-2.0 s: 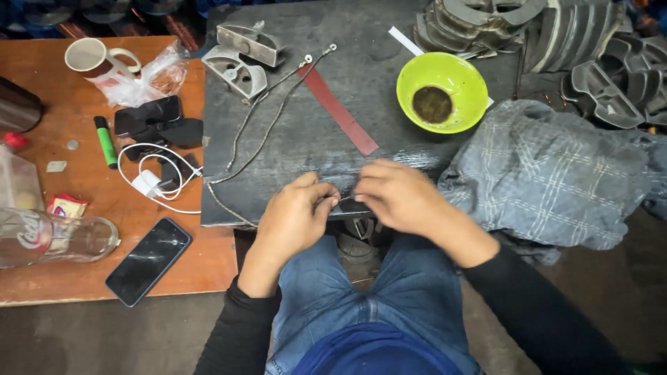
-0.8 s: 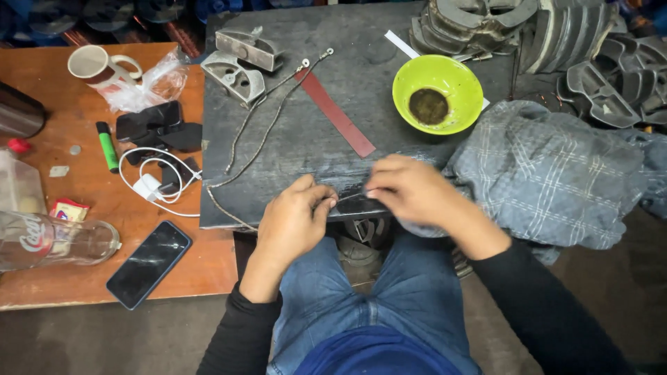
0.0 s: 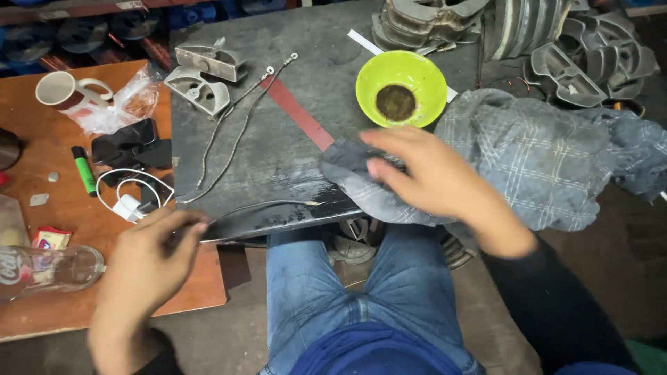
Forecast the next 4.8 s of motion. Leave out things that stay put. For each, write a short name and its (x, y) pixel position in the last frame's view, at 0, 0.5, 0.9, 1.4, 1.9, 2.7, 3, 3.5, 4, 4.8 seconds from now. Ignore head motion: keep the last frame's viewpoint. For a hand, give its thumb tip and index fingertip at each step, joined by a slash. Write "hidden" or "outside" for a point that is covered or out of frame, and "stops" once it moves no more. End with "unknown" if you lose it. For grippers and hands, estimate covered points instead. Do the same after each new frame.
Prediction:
grey plaid cloth: (526, 161) (530, 168) (520, 173) (503, 169) (497, 166) (495, 166) (506, 153) (489, 155) stops
braided wire with ring terminal: (193, 229) (221, 211) (250, 200) (257, 210) (257, 209) (264, 209) (267, 214) stops
left hand: (201, 228)/(207, 228) (231, 207)/(239, 203) (272, 189)/(278, 187) (298, 188)/(302, 183) (297, 186)/(300, 183) (306, 197)/(310, 192) (315, 203)/(314, 203) (314, 201)/(316, 201) stops
right hand: (370, 166)/(359, 136) (477, 189)/(486, 204) (493, 145)/(483, 134) (410, 97)/(407, 87) (397, 104)/(395, 93) (417, 94)/(409, 73) (350, 183)/(337, 170) (354, 194)/(343, 188) (342, 198)/(336, 195) (360, 189)/(353, 186)

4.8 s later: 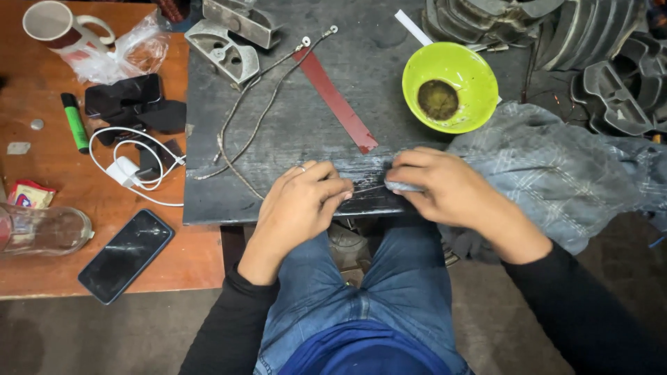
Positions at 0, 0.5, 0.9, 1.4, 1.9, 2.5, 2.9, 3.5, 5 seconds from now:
grey plaid cloth: (547, 172) (551, 175) (553, 172) (559, 177) (553, 182) (558, 180) (555, 186) (551, 186) (540, 193)
braided wire with ring terminal: (292, 204) (293, 203) (294, 202) (295, 202) (295, 201) (296, 200) (297, 202) (296, 200) (278, 197)
left hand: (347, 194)/(351, 194) (347, 193)/(352, 189) (345, 193)/(352, 189) (345, 194)/(352, 190) (346, 193)/(351, 190) (346, 193)/(352, 187) (347, 193)/(352, 189) (346, 193)/(350, 189) (306, 202)/(302, 199)
right hand: (396, 189)/(390, 186) (400, 190)/(393, 183) (416, 187)/(407, 179) (405, 189)/(398, 181) (387, 192)/(382, 187) (416, 186)/(408, 178) (385, 194)/(378, 186) (398, 188)/(394, 181) (388, 189)/(384, 183)

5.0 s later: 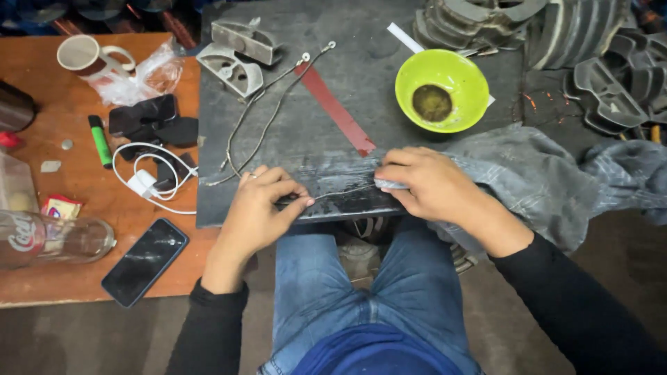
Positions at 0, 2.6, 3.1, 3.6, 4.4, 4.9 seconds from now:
grey plaid cloth: (532, 185) (658, 107) outside (626, 146) (610, 143) (602, 140)
braided wire with ring terminal: (281, 200) (294, 195) (301, 196) (325, 188) (329, 188) (331, 185)
left hand: (308, 204)/(304, 201) (312, 198)/(307, 198) (319, 200)/(312, 196) (364, 175)/(363, 171) (369, 180)/(370, 176) (373, 179)/(374, 178)
right hand: (386, 189)/(382, 184) outside (489, 159)/(479, 141) (419, 183)/(416, 175) (444, 188)/(443, 183) (427, 190)/(425, 183)

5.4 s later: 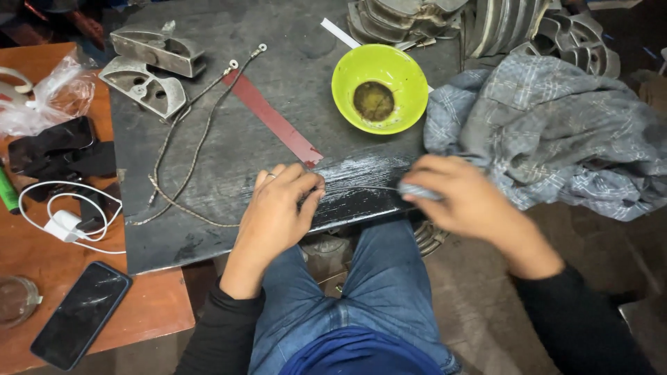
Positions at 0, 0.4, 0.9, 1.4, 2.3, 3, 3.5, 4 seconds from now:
grey plaid cloth: (552, 135) (544, 133) (543, 137) (546, 137) (558, 141) (537, 142) (520, 152) (508, 154)
braided wire with ring terminal: (276, 210) (278, 211) (278, 212) (279, 211) (279, 212) (261, 212) (252, 216) (251, 217)
left hand: (321, 194)/(322, 192) (320, 195)/(322, 193) (319, 195)/(321, 193) (320, 195)/(322, 193) (321, 197)/(321, 194) (303, 200)/(305, 198) (295, 205)/(298, 202) (294, 205)/(297, 202)
right hand: (408, 195)/(402, 185) (392, 195)/(388, 188) (391, 197)/(386, 187) (383, 197)/(380, 189) (376, 198)/(374, 189) (355, 196)/(353, 189) (341, 199)/(337, 191) (330, 201)/(325, 193)

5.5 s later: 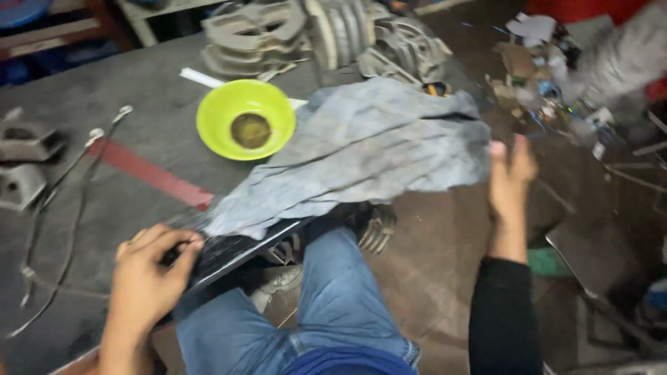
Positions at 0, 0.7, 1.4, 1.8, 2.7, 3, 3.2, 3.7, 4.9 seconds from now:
grey plaid cloth: (370, 146) (364, 137) (333, 138) (334, 133) (338, 136) (343, 124) (356, 117) (369, 117) (351, 134)
braided wire with ring terminal: (167, 271) (156, 279) (139, 290) (144, 285) (144, 287) (156, 278) (158, 273) (161, 273) (164, 276)
left hand: (198, 246)/(201, 244) (195, 252)/(199, 250) (185, 261)/(184, 256) (189, 257)/(189, 254) (188, 258)/(189, 254) (192, 255)/(194, 246) (193, 252)/(198, 245) (196, 256)/(199, 250) (180, 264)/(189, 257)
right hand: (495, 147)/(513, 135) (481, 55)/(482, 36) (206, 245)/(199, 237) (229, 242)/(220, 231) (231, 236)/(226, 231) (277, 208)/(268, 197) (308, 207)/(299, 193) (306, 221)/(307, 216) (221, 245)/(217, 239)

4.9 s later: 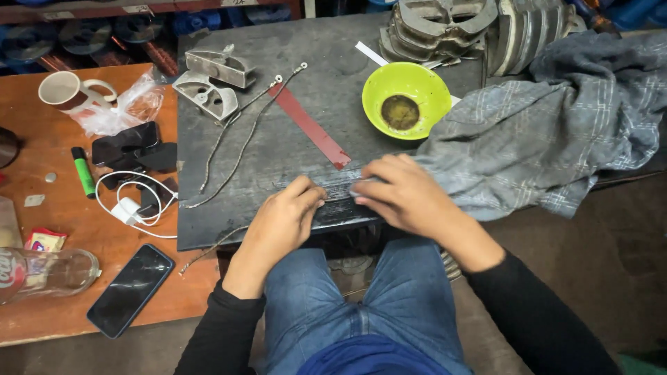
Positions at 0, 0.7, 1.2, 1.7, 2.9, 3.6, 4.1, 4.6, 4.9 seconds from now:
grey plaid cloth: (542, 135) (524, 138) (540, 130) (563, 120) (549, 129) (550, 131) (553, 121) (544, 130) (543, 131)
braided wire with ring terminal: (302, 206) (300, 206) (302, 206) (291, 212) (283, 202) (261, 174) (246, 162) (265, 164) (265, 164)
left hand: (317, 202)/(325, 199) (314, 200)/(324, 199) (316, 202)/(324, 202) (308, 206)/(316, 206) (299, 196)/(305, 196) (375, 206)/(373, 194) (367, 195)/(363, 208) (371, 197)/(365, 210) (372, 197)/(367, 211)
right hand: (360, 199)/(359, 192) (334, 204)/(341, 205) (370, 191)/(374, 193) (433, 161)/(431, 157) (393, 188)/(400, 175) (388, 203)/(384, 190) (405, 195)/(400, 174) (381, 203)/(386, 199) (388, 201)/(380, 199)

